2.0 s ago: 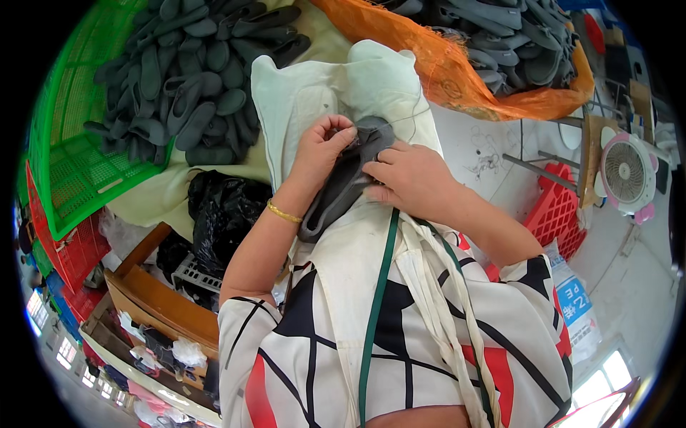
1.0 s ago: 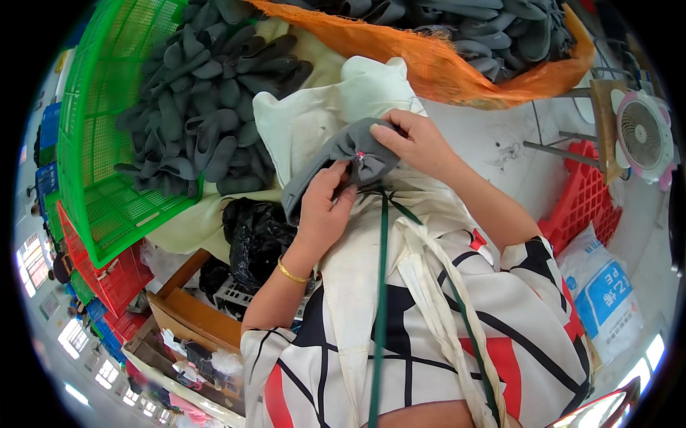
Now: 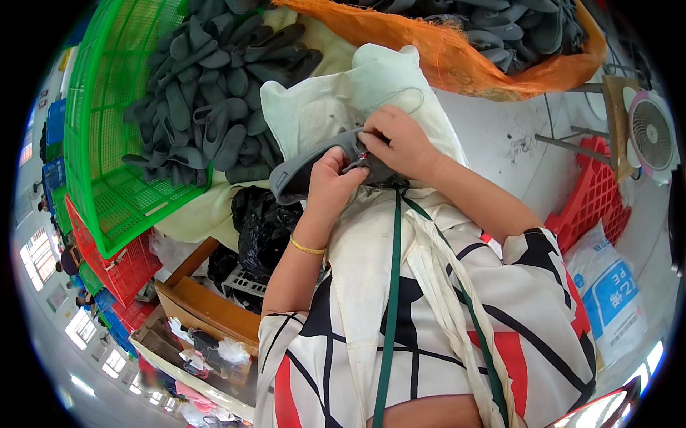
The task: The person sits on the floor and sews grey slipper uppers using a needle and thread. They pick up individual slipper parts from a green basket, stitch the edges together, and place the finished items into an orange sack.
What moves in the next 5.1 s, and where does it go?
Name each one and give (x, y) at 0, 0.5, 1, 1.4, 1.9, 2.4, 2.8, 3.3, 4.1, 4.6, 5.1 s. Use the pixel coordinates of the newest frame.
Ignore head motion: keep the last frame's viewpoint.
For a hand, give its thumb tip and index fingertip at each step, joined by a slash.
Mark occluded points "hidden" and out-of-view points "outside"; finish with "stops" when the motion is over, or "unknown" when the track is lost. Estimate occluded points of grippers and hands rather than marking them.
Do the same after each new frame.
grey slipper with bow: (327, 164) (331, 136) outside hidden hidden hidden hidden hidden hidden hidden hidden
small grey fabric bow: hidden hidden hidden hidden (347, 146) (349, 154) (355, 168) (355, 178) (360, 187) (369, 198) (377, 206)
sewing needle with thread: (364, 129) (351, 134) (335, 139) (358, 134) (362, 132) (367, 130) (371, 128) (356, 171) (361, 181) (368, 190) (375, 198)
left hand: (366, 165)/(362, 161) (338, 128)/(345, 129) (320, 135)/(324, 133) (356, 148)/(355, 140) (335, 158)/(325, 149) (349, 168)/(341, 154) (341, 174)/(337, 164) (343, 184)/(339, 174) (350, 190)/(346, 181) (358, 201)/(357, 191) (367, 210)/(367, 203)
right hand: (368, 135)/(369, 129) (377, 119)/(382, 117) outside (466, 52)/(456, 56) (374, 151)/(368, 127) (360, 153)/(357, 148) (377, 136)/(371, 135) (377, 172)/(363, 169) (376, 185)/(368, 183) (380, 196)/(376, 196) (383, 204)/(384, 206)

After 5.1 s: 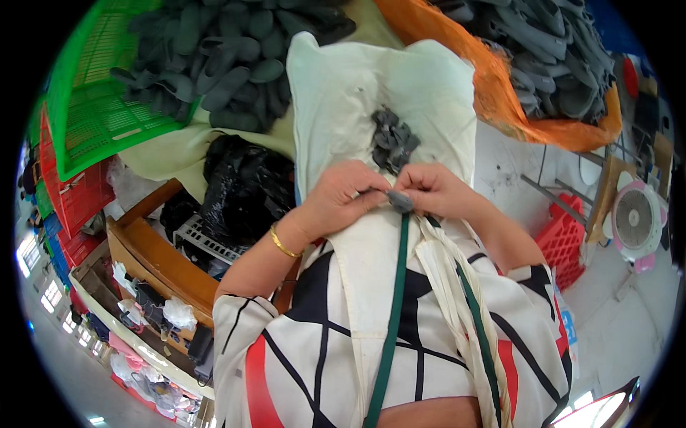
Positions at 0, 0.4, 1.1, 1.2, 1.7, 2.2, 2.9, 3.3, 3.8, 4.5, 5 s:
grey slipper: hidden hidden hidden hidden hidden hidden (360, 44) (365, 62) (355, 75) outside (321, 110)
small grey fabric bow: (393, 198) (401, 206) (371, 163) (373, 164) (381, 157) (367, 145) (436, 74) (439, 80) (449, 95) (434, 52) (344, 130)
sewing needle with thread: (391, 189) (389, 178) (384, 160) (383, 160) (424, 139) (557, 114) (442, 82) (442, 75) (446, 88) (442, 67) (361, 125)
left hand: (383, 199)/(386, 192) (392, 210)/(396, 202) (380, 166)/(379, 156) (383, 169)/(383, 157) (380, 165)/(381, 153) (372, 147)/(369, 139) (285, 45)/(288, 47) (363, 88)/(366, 87) (356, 104)/(356, 107) (306, 5)/(306, 8) (350, 130)/(345, 118)
right hand: (399, 198)/(397, 199) (398, 202)/(396, 188) (394, 166)/(399, 158) (395, 170)/(399, 165) (434, 127)/(431, 139) (594, 118)/(588, 115) (444, 85)/(447, 75) (448, 84)/(443, 72) (438, 102)/(442, 85) (445, 66)/(443, 67) (364, 134)/(366, 131)

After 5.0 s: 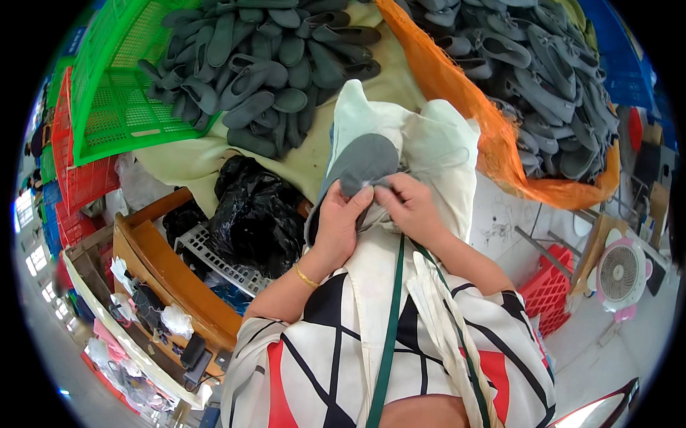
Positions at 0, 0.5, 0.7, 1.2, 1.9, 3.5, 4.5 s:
grey slipper: (352, 177) (360, 176) (363, 176) (365, 176) (368, 181) (382, 188) (396, 188)
small grey fabric bow: (362, 186) (358, 188) (358, 189) (358, 189) (359, 191) (357, 194) (373, 171)
sewing needle with thread: (378, 183) (385, 176) (378, 177) (379, 179) (379, 184) hidden (527, 176)
left hand: (369, 189)/(365, 174) (362, 174)/(363, 170) (363, 174)/(364, 169) (364, 175)/(363, 169) (365, 177)/(367, 171) (365, 182)/(368, 179) (387, 178)/(372, 182)
right hand: (380, 193)/(381, 189) (393, 185)/(392, 182) (389, 186)/(388, 182) (393, 188)/(388, 183) (389, 191)/(386, 185) (459, 149)/(488, 138) (553, 169)/(549, 184)

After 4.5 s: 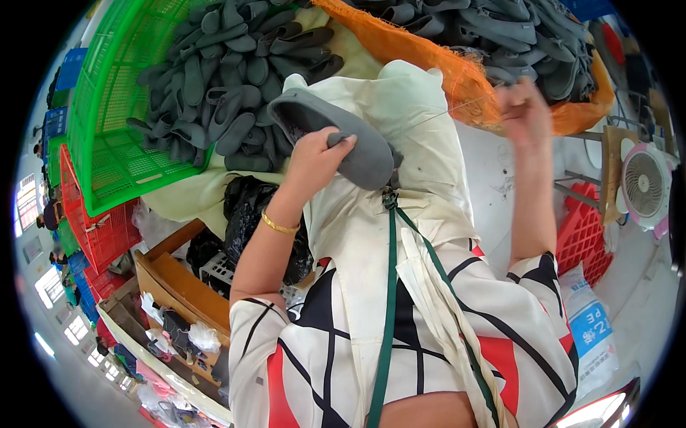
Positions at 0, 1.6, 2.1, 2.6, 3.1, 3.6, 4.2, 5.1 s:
grey slipper: (338, 134) (374, 180) (374, 179) (370, 182) (378, 177) (373, 172) stops
small grey fabric bow: (338, 139) (361, 188) (365, 188) (355, 184) (367, 182) (364, 184) (366, 184) (383, 189)
sewing needle with thread: (499, 96) hidden hidden hidden (542, 155) (374, 192) (373, 191) (390, 193)
left hand: (351, 140)/(342, 150) (362, 199)/(364, 188) (365, 199)/(365, 188) (359, 195)/(354, 183) (360, 188)/(365, 187) (355, 186)/(363, 186) (357, 187)/(365, 185) (380, 197)/(379, 192)

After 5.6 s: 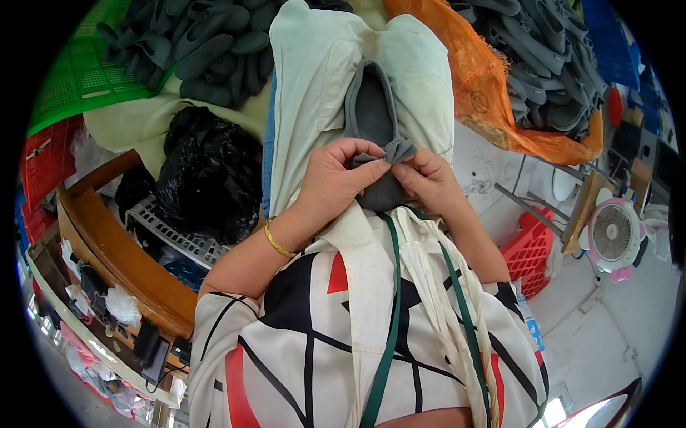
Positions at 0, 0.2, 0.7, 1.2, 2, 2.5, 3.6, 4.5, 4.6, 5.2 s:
grey slipper: (373, 128) (373, 129) (371, 127) (371, 125) (369, 109) (367, 115) (363, 116) stops
small grey fabric bow: (388, 155) (388, 155) (386, 155) (381, 163) (349, 154) (362, 170) stops
sewing needle with thread: (392, 163) (394, 164) hidden hidden (377, 145) (531, 156) (360, 156) stops
left hand: (385, 163)/(383, 155) (385, 163)/(383, 155) (383, 166)/(383, 159) (378, 170)/(378, 161) (359, 159)/(361, 147) (349, 174)/(356, 163) (339, 177)/(359, 165) (344, 177)/(359, 164) (343, 177)/(360, 165) (337, 173)/(351, 161)
right hand: (397, 170)/(386, 162) (399, 170)/(386, 162) (391, 162)/(385, 144) (388, 150)/(382, 142) (379, 152)/(388, 149) (555, 153)/(546, 155) (376, 166)/(371, 159) (374, 167)/(369, 159) (374, 166)/(368, 158) (368, 161)/(366, 157)

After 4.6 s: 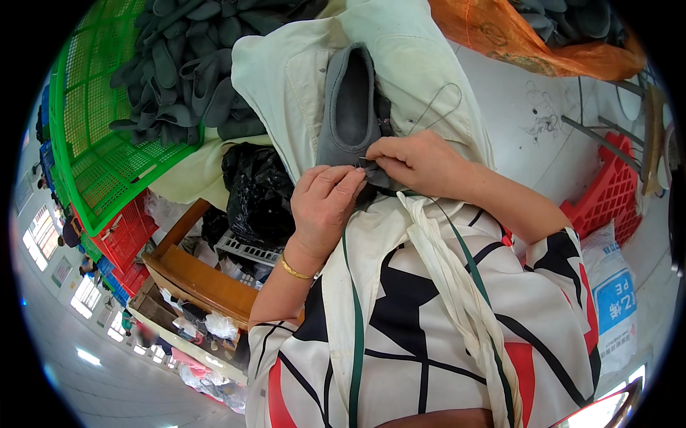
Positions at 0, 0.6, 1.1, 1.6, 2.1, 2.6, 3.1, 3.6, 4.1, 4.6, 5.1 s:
small grey fabric bow: (370, 171) (368, 171) (363, 170) (361, 174) (372, 172) (362, 168) (358, 172) (356, 173) (351, 175) (355, 179) (362, 170)
sewing needle with thread: (363, 159) (362, 159) (351, 155) (338, 161) (522, 0) (369, 153) (364, 168) (360, 167) (353, 163) (342, 162) (347, 117)
left hand: (358, 184)/(362, 171) (352, 181)/(354, 168) (358, 181)/(360, 169) (354, 184)/(355, 174) (357, 175)/(359, 166) (353, 176)/(347, 168) (351, 178)/(346, 171) (356, 176)/(349, 173) (350, 182)/(346, 168) (349, 187)/(352, 170) (351, 182)/(353, 166)
right hand: (384, 162)/(377, 155) (376, 159)/(375, 155) (358, 151)/(362, 143) (340, 150)/(345, 144) (572, 2)/(563, 6) (382, 152)/(377, 148) (385, 176)/(377, 170) (372, 173)/(373, 164) (360, 167)/(369, 159) (355, 156)/(361, 152) (345, 99)/(354, 117)

